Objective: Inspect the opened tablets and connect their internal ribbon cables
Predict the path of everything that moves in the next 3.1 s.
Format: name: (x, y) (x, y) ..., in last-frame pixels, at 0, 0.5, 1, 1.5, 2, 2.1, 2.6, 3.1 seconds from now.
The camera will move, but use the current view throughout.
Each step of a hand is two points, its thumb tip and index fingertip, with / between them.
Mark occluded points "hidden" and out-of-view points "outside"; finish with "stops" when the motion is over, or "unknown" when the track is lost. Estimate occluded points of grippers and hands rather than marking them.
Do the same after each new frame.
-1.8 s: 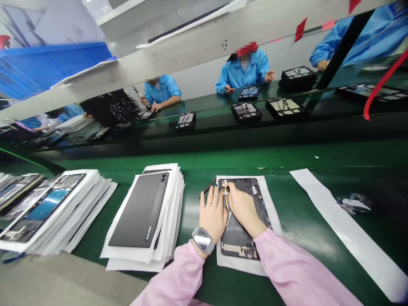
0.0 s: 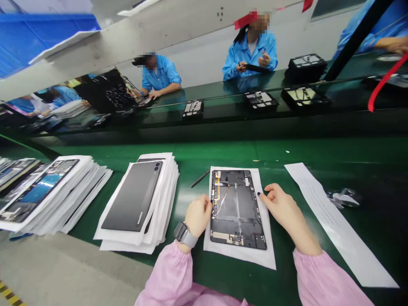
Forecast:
opened gray tablet with orange ribbon cables: (235, 207) (240, 209) (232, 205) (234, 205) (236, 207) (236, 207) (236, 207) (229, 197)
white foam sheet: (237, 213) (242, 216) (233, 212) (232, 208) (237, 211) (237, 211) (236, 208) (230, 200)
left hand: (209, 204)/(209, 208) (224, 195)/(222, 195) (209, 186)/(222, 188) (207, 184)/(222, 189) (205, 185)/(220, 189) (204, 185)/(216, 188) (207, 186)/(225, 193) (201, 183)/(218, 186)
right hand: (262, 196)/(265, 195) (261, 194)/(261, 199) (254, 190)/(249, 192) (256, 192)/(257, 193) (273, 179)/(271, 169) (270, 179)/(262, 174) (259, 190)/(258, 176) (252, 200)/(246, 193)

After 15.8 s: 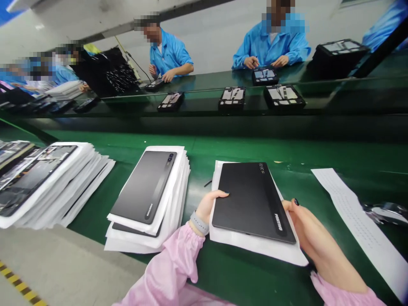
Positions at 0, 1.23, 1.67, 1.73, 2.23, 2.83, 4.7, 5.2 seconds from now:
opened gray tablet with orange ribbon cables: (250, 201) (276, 223) (279, 210) (284, 202) (251, 216) (251, 232) (228, 177) (226, 185)
white foam sheet: (251, 211) (253, 221) (265, 208) (274, 190) (250, 206) (257, 229) (224, 180) (225, 190)
right hand: (286, 201)/(280, 215) (271, 211)/(260, 201) (288, 209)/(279, 195) (295, 209)/(293, 195) (300, 222)/(300, 215) (306, 231)/(282, 210) unknown

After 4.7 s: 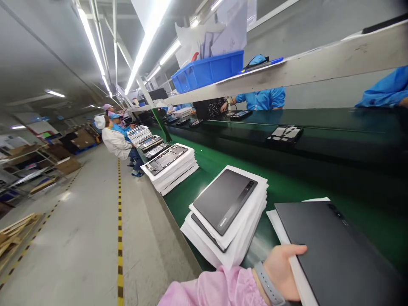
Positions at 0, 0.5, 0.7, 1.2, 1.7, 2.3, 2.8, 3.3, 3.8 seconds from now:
opened gray tablet with orange ribbon cables: (338, 255) (333, 264) (331, 269) (325, 279) (347, 305) outside outside outside outside
white foam sheet: (328, 255) (329, 270) (329, 278) (329, 296) outside outside outside outside outside

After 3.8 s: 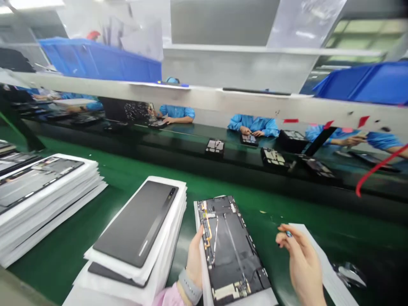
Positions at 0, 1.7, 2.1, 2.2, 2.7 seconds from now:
white foam sheet: (227, 253) (225, 241) (224, 244) (223, 246) (221, 258)
long red tape strip: (379, 166) (400, 160) (399, 152) stops
left hand: (208, 224)/(226, 229) (208, 232)/(209, 228) (211, 233)/(218, 231) (211, 231)/(220, 231) (206, 225)/(218, 229)
right hand: (285, 231)/(283, 226) (363, 188)/(357, 189) unknown

